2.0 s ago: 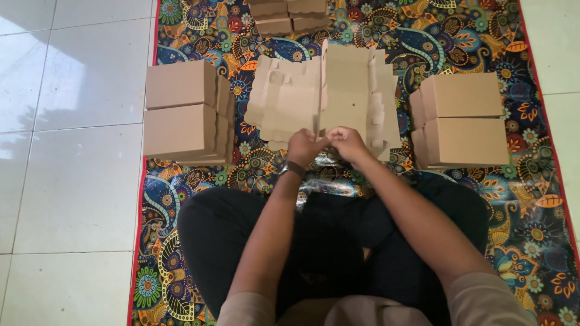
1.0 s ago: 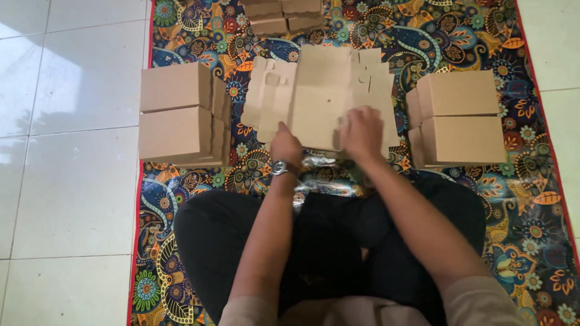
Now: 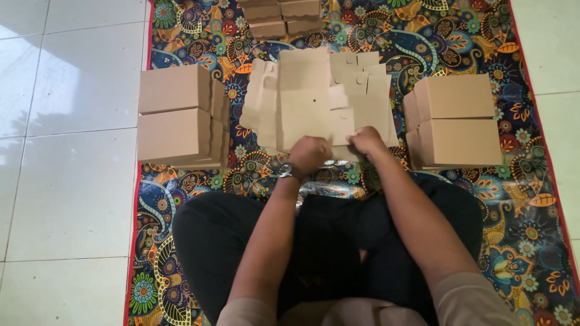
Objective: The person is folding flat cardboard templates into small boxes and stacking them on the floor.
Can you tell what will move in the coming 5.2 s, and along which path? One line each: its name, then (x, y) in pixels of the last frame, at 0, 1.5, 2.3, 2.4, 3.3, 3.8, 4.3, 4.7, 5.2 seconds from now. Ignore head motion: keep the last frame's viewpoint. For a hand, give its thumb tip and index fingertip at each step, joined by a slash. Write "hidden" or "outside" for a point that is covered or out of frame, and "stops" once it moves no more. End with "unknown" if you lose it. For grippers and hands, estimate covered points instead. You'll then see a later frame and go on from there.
brown cardboard box template with scalloped lid: (308, 101) (303, 102) (302, 101) (302, 102) (305, 103) (337, 94) (362, 100) (364, 107) (353, 107)
left hand: (327, 151)/(321, 153) (318, 136)/(321, 134) (320, 140)/(325, 138) (320, 140)/(325, 133) (301, 126)/(287, 111) (335, 143)/(322, 111) (330, 124)/(325, 114) (320, 127)/(321, 128) (316, 128)/(316, 134)
right hand: (345, 143)/(350, 144) (329, 135)/(330, 139) (326, 139)/(328, 144) (328, 137)/(330, 139) (331, 142)/(336, 135) (355, 101)/(356, 102) (352, 108)/(351, 106) (330, 126)/(333, 127) (329, 126)/(327, 129)

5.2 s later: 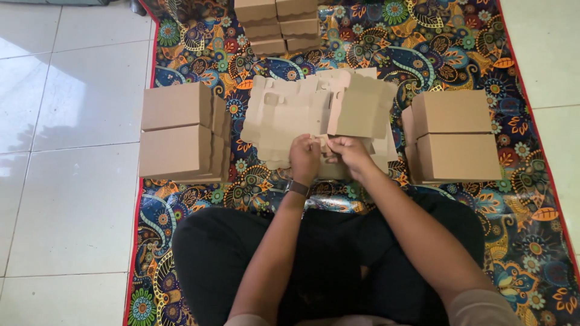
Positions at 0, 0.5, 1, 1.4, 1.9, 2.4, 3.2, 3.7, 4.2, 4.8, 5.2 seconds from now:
brown cardboard box template with scalloped lid: (353, 122) (352, 122) (353, 127) (346, 124) (328, 122) (312, 120) (299, 140) (290, 129) (298, 132) stops
left hand: (317, 143)/(316, 149) (319, 142)/(318, 147) (326, 141)/(311, 138) (320, 142)/(317, 142) (308, 148)/(308, 148) (303, 145)/(295, 144) (292, 129)/(287, 124) (325, 144)/(324, 139) (323, 149)/(326, 143) (320, 150)/(321, 140) (320, 150)/(322, 139)
right hand: (329, 142)/(328, 144) (328, 142)/(328, 139) (326, 148)/(324, 145) (326, 150)/(322, 148) (321, 151)/(325, 145) (342, 127)/(361, 126) (321, 166)/(324, 136) (330, 154)/(333, 138) (332, 145)/(336, 152) (332, 148)/(336, 153) (331, 143)/(333, 143)

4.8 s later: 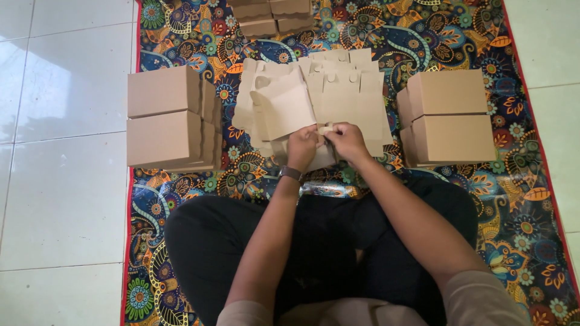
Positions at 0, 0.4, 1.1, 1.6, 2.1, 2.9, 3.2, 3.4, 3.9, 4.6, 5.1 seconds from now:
brown cardboard box template with scalloped lid: (290, 118) (291, 118) (296, 123) (306, 125) (325, 132) (341, 136) (340, 135) (340, 136) (339, 136) (344, 138) (313, 129)
left hand: (313, 136)/(315, 127) (314, 136)/(315, 126) (321, 148)/(326, 138) (277, 115)/(260, 106) (301, 120)/(293, 106) (316, 116)/(320, 115) (315, 114)/(320, 115) (316, 114)/(321, 117) (322, 116)/(323, 116) (323, 120)/(318, 103) (277, 108)/(274, 94)
right hand: (325, 135)/(329, 140) (324, 129)/(327, 130) (318, 141)/(323, 139) (335, 138)/(334, 134) (332, 120)/(341, 119) (325, 122)/(326, 119) (329, 120)/(326, 118) (327, 120)/(326, 119) (326, 122)/(324, 119) (328, 122)/(325, 119) (327, 121)/(331, 118)

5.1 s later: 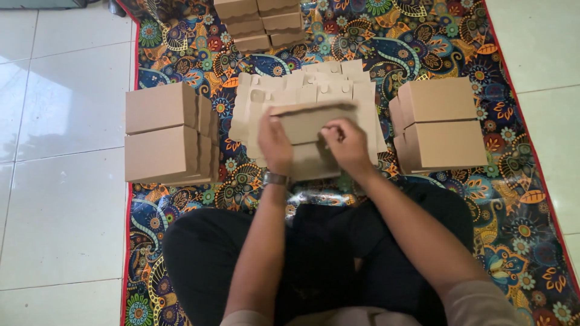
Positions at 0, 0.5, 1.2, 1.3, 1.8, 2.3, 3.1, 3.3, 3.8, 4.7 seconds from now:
brown cardboard box template with scalloped lid: (310, 138) (308, 134) (295, 133) (295, 133) (295, 133) (290, 135) (297, 136) (306, 137) (315, 128) (316, 129)
left hand: (275, 118)/(271, 105) (289, 117)/(272, 115) (320, 131)/(321, 124) (320, 131)/(322, 123) (320, 133)/(321, 122) (315, 127)/(318, 119) (330, 133)/(328, 125) (314, 130)/(313, 133) (284, 136)/(259, 124) (285, 137)/(284, 120)
right hand: (323, 130)/(327, 126) (345, 120)/(342, 113) (328, 130)/(327, 127) (329, 129)/(328, 127) (326, 129)/(326, 129) (327, 127)/(329, 121) (324, 132)/(334, 119) (334, 124)/(347, 105) (339, 123)/(354, 107) (346, 131)/(345, 114)

